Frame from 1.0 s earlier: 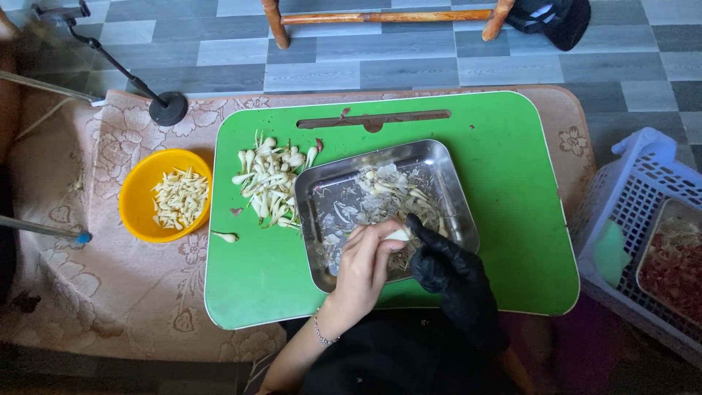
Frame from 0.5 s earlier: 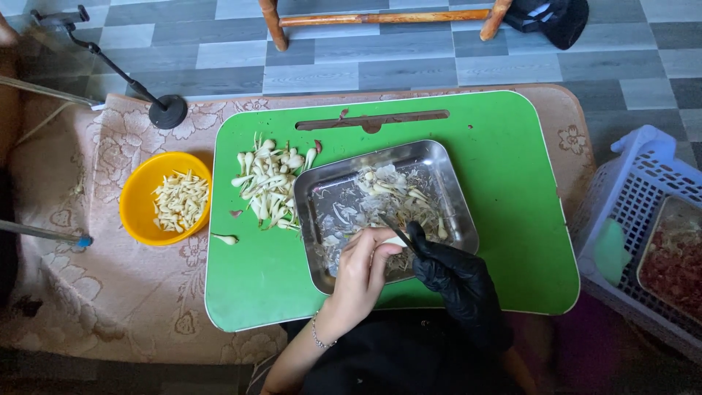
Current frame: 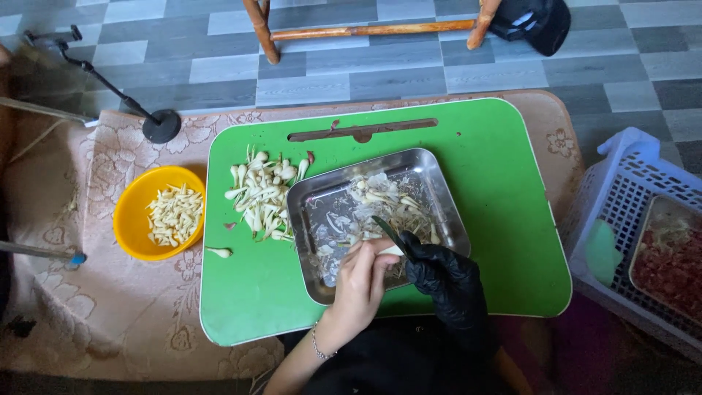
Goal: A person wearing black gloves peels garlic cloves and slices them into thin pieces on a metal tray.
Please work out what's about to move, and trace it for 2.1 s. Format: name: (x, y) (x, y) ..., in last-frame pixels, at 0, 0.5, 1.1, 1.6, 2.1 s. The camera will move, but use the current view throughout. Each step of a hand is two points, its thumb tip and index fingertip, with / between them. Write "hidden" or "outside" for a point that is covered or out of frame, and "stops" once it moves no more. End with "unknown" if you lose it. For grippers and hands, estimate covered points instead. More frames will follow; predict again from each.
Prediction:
small dark-bladed knife: (392, 234) (384, 249) (386, 251) (386, 245) hidden
right hand: (419, 274)/(412, 251) (406, 277)/(397, 241) (414, 279)/(404, 256) (415, 277)/(407, 258) unknown

